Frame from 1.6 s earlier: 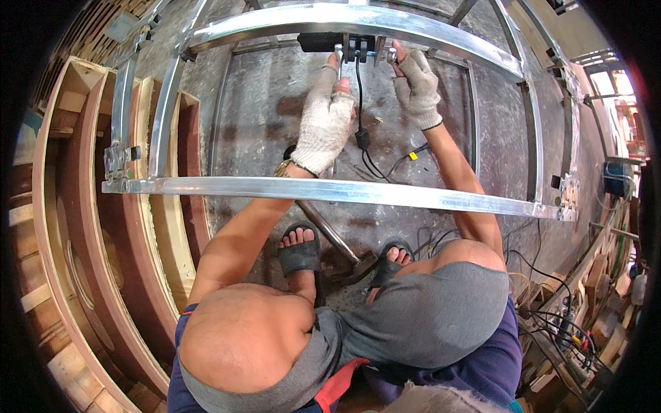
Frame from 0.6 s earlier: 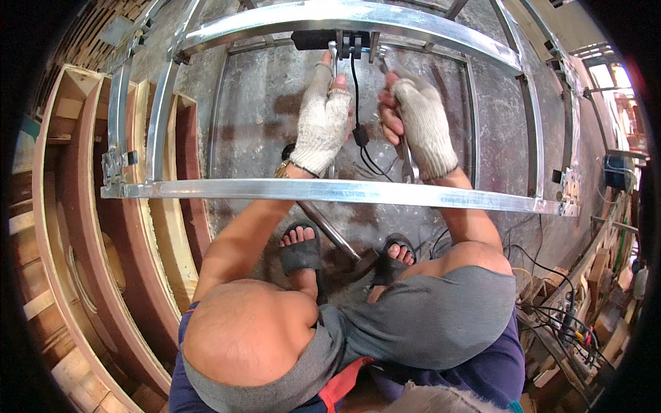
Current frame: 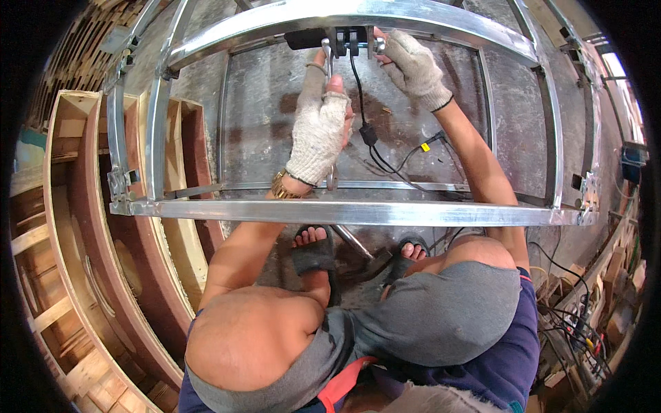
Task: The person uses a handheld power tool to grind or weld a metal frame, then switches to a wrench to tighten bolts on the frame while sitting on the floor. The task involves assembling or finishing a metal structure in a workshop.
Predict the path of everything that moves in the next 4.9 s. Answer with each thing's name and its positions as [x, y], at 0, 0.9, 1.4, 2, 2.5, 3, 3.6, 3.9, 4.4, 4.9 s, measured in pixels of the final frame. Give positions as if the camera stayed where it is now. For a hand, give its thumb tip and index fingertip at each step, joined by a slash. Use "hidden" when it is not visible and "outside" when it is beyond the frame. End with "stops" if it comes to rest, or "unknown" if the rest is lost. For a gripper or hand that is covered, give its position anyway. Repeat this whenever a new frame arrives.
silver combination wrench: [381, 47] [392, 57] [375, 46] [369, 45] [385, 91] [408, 104] [422, 102] [414, 60] [374, 40] [375, 39]
right hand: [382, 59]/[370, 32] [396, 72]/[393, 56] [397, 60]/[371, 37] [377, 48]/[372, 25] [379, 94]/[379, 91] [391, 72]/[383, 87] [418, 63]/[390, 74] [410, 65]/[407, 65] [387, 31]/[380, 14] [386, 30]/[381, 15]

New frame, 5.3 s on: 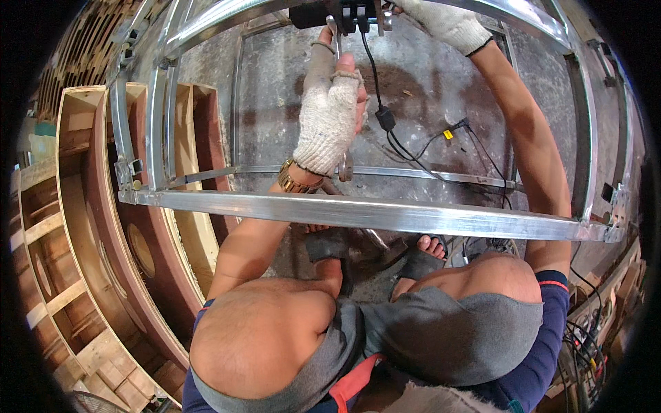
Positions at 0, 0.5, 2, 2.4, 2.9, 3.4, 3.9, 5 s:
silver combination wrench: [389, 14] [398, 44] [409, 24] [399, 19] [396, 19] [396, 19] [403, 76] [405, 21]
right hand: [396, 3]/outside [390, 47]/[395, 41] [421, 43]/[425, 32] [410, 26]/outside [414, 22]/outside [409, 26]/[398, 5] [401, 75]/[400, 109] [414, 29]/[411, 12]

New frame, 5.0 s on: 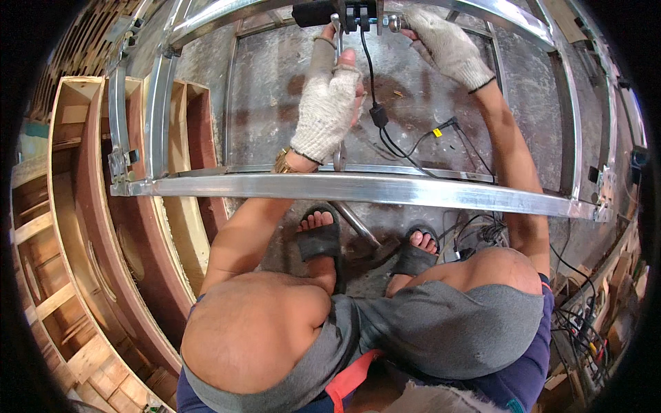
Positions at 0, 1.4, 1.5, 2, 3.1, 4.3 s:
silver combination wrench: [399, 24] [387, 24] [387, 24] [389, 21] [391, 27] [414, 51]
right hand: [407, 32]/[405, 15] [394, 25]/[385, 2] [393, 26]/[384, 6] [404, 21]/outside [392, 43]/[390, 36] [408, 54]/[413, 61]

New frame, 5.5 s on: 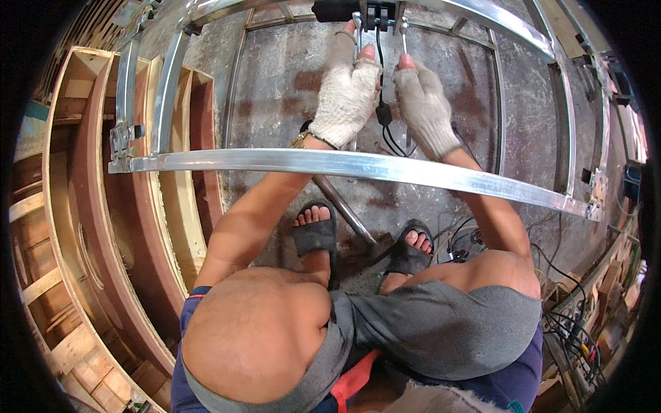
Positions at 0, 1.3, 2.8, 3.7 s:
silver combination wrench: [357, 77] [355, 83] [359, 78] [384, 185]
silver combination wrench: [406, 70] [409, 22] [405, 35] [399, 178]
left hand: [376, 51]/[354, 23] [375, 55]/[356, 29] [373, 55]/[357, 30] [392, 193]/[382, 161]
right hand: [402, 60]/[397, 76] [415, 34]/[408, 21] [401, 40]/[397, 44] [395, 156]/[392, 165]

